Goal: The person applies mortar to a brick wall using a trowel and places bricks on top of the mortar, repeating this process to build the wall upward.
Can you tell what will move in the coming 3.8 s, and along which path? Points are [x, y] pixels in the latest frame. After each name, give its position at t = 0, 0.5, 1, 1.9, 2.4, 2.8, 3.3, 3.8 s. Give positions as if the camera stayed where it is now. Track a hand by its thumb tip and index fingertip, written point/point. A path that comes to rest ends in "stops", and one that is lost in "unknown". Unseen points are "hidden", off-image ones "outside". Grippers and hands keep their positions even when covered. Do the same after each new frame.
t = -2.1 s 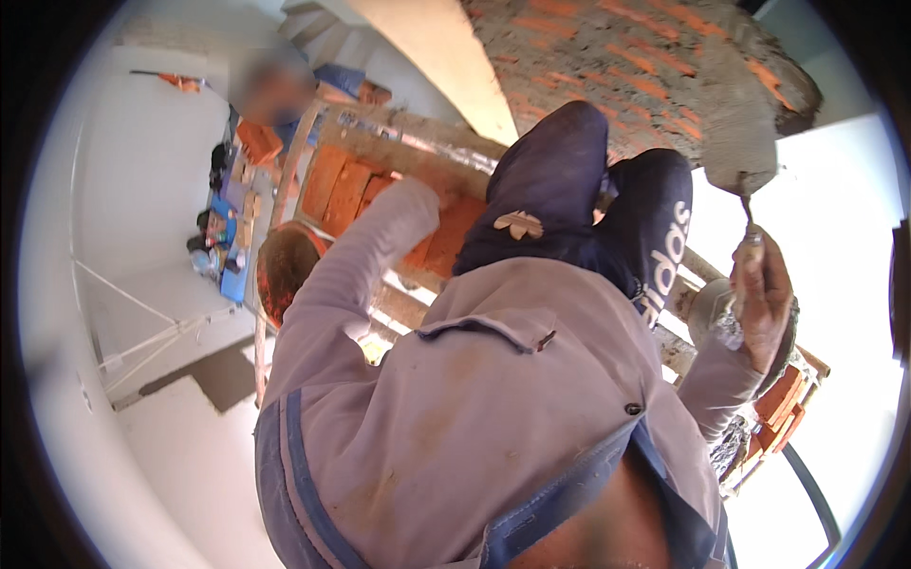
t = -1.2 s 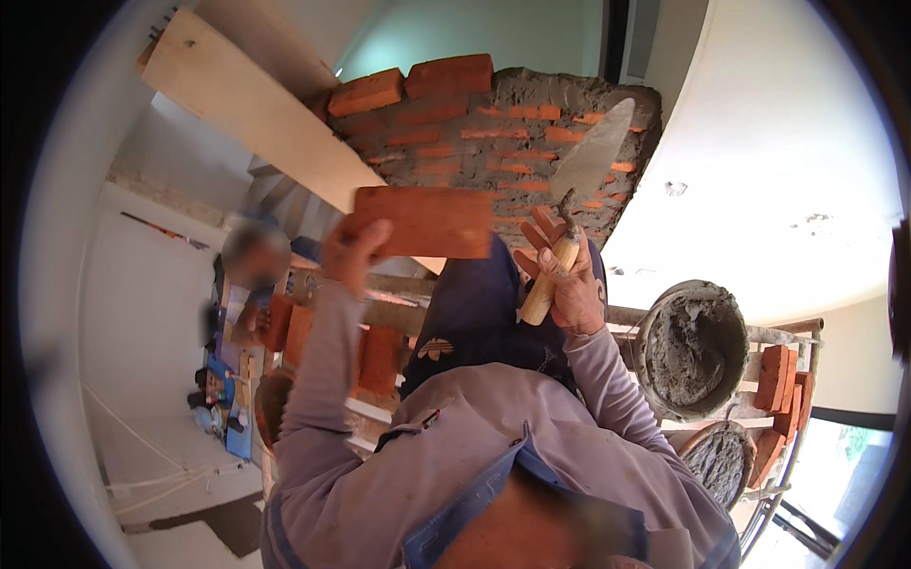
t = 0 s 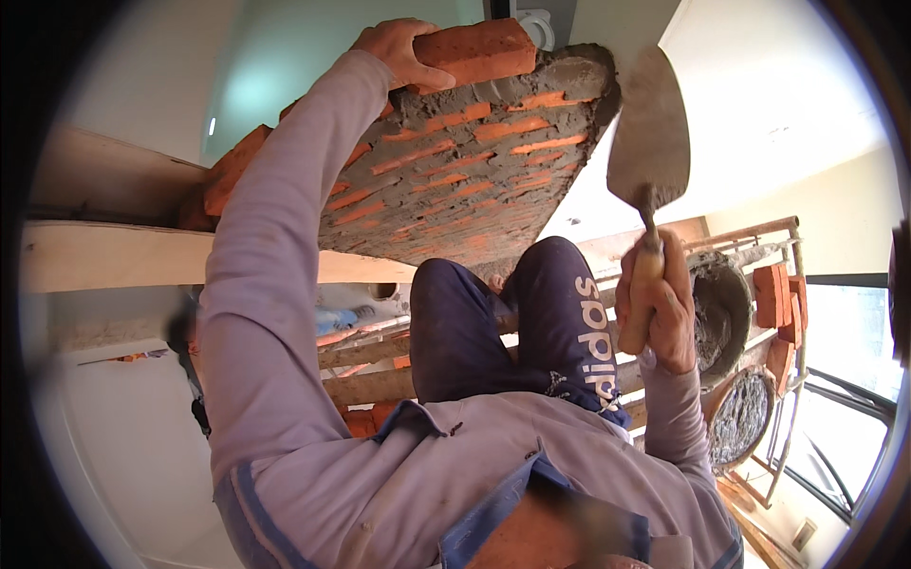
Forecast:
steel trowel with wooden handle: [649, 171] [499, 9] outside [447, 33] [433, 28] [456, 27] [471, 111] [643, 87]
whole red brick: [473, 54] [477, 57] [471, 59] [452, 69] [467, 64] stops
left hand: [443, 83]/[434, 32] [456, 87]/[444, 36] [435, 92]/[412, 33] [425, 94]/[405, 53] [427, 90]/[406, 46] [432, 89]/[413, 45] [345, 124]/[352, 78] [369, 125]/[367, 76]
right hand: [646, 273]/[642, 245] [537, 66]/[540, 52] [517, 27]/[517, 6] [483, 41]/[483, 29] [466, 38]/[457, 20] [508, 48]/[519, 49] [549, 132]/[555, 122] [701, 152]/[700, 138]

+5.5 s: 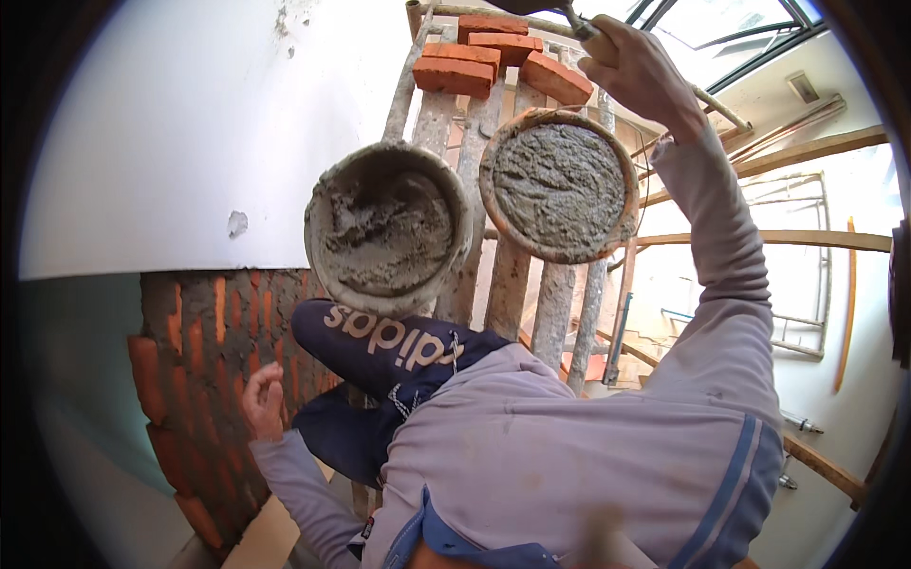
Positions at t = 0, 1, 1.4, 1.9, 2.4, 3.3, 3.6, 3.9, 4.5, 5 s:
steel trowel with wooden handle: [548, 7] outside [193, 263] [333, 540] outside outside outside outside [380, 560] [393, 250]
mottled red brick: hidden [584, 41] [285, 336] [426, 545] [429, 533] [430, 515] [423, 519] [425, 520] [422, 523] [398, 520]
left hand: [274, 389]/[272, 379] [383, 447]/[382, 434] [394, 464]/[368, 430] [454, 547]/[447, 535] [449, 536]/[449, 527] [452, 509]/[455, 509] [453, 511]/[447, 517] [450, 517]/[453, 518] [445, 519]/[456, 513] [420, 524]/[417, 519]
right hand: [575, 58]/[591, 35] [511, 87]/[504, 71] [351, 298]/[316, 302] [376, 530]/[370, 517] [417, 549]/[402, 546] [433, 553]/[420, 555] [421, 566]/[399, 563] outside/[406, 567] [415, 531]/[399, 534] [460, 316]/[449, 297]

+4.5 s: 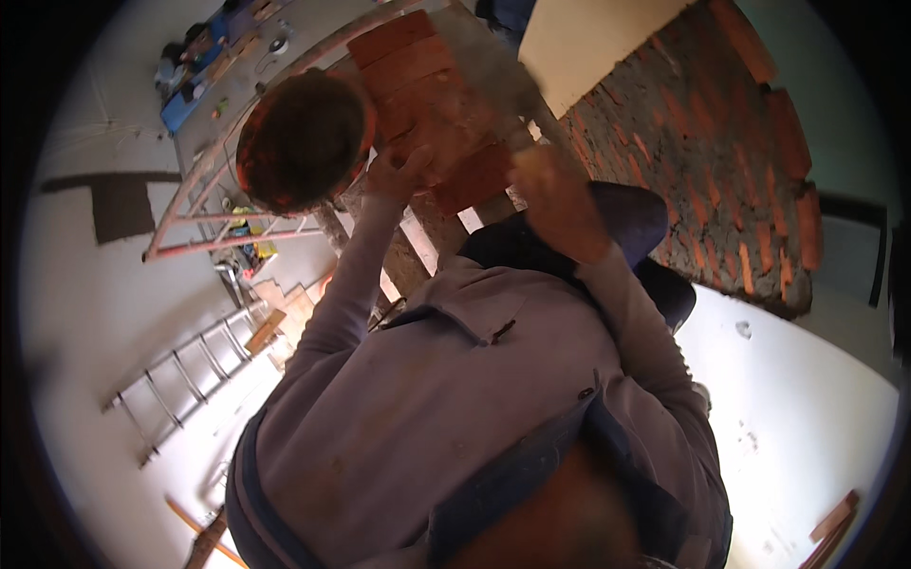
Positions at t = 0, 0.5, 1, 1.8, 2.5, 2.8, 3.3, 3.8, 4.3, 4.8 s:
steel trowel with wooden handle: [510, 92] [659, 400] [664, 435] [652, 447] stops
mottled red brick: [438, 132] [486, 130] [496, 129] [347, 82] [649, 437] [580, 420] [562, 399] [560, 398] [576, 384] [637, 407]
whole red brick: [474, 178] [474, 178] [474, 178] [454, 199] [640, 522] [569, 492] [524, 442] [555, 466] [561, 449] [566, 435]
left hand: [425, 168]/[407, 171] [461, 150]/[458, 143] [443, 113]/[441, 110] [379, 95]/[387, 86] [663, 401]/[654, 385] [585, 401]/[583, 391] [579, 387]/[580, 374] [570, 392]/[583, 364] [575, 387]/[584, 361] [640, 400]/[643, 389]
right hand: [511, 192]/[527, 172] [606, 413]/[618, 415] [641, 464]/[651, 456] [481, 192]/[484, 187] outside/[612, 541] [542, 551]/[571, 491] [503, 465]/[512, 440] [535, 474]/[547, 465] [551, 452]/[544, 441] [545, 428]/[563, 458]

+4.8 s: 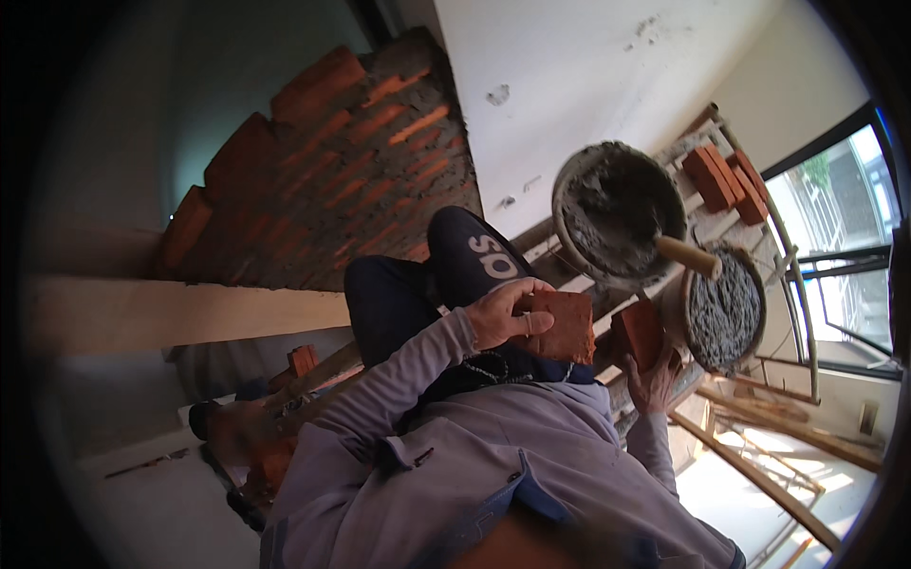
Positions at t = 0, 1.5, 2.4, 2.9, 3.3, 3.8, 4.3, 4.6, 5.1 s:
steel trowel with wooden handle: [660, 245] [653, 232] outside [360, 9] outside [346, 17] [300, 35] [314, 56] [348, 16]
mottled red brick: [558, 326] [391, 42] [392, 41] [382, 46] [374, 50] stops
left hand: [551, 320]/[555, 291] [393, 68]/[380, 33] [403, 65]/[388, 45] [389, 70]/[374, 52] [360, 47]/[347, 32] [377, 72]/[354, 47] [307, 97]/[298, 97] [318, 105]/[302, 90] [343, 65]/[343, 56]
right hand: [625, 361]/[668, 334] [681, 268]/[689, 258] [417, 39]/[387, 17] [400, 36]/[382, 24] [399, 10]/[376, 4] [387, 20]/[371, 17] [330, 46]/[318, 39] [348, 42]/[333, 36] [391, 21]/[378, 12]

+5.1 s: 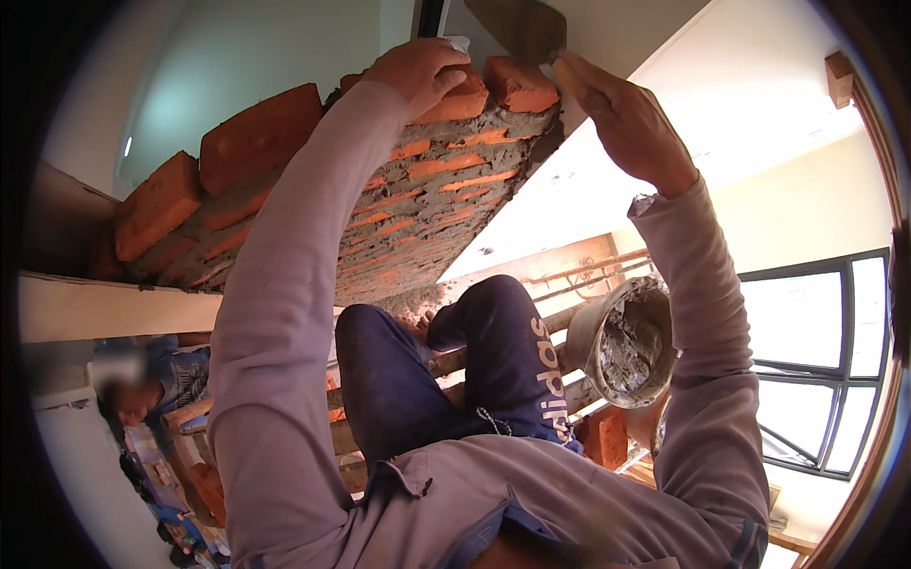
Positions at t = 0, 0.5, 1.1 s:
steel trowel with wooden handle: [530, 31] [451, 38] [436, 172]
left hand: [458, 72]/[459, 58] [382, 115]/[380, 79] [367, 88]/[379, 89]
right hand: [587, 87]/[570, 58] [512, 91]/[492, 62] [491, 225]/[509, 211]

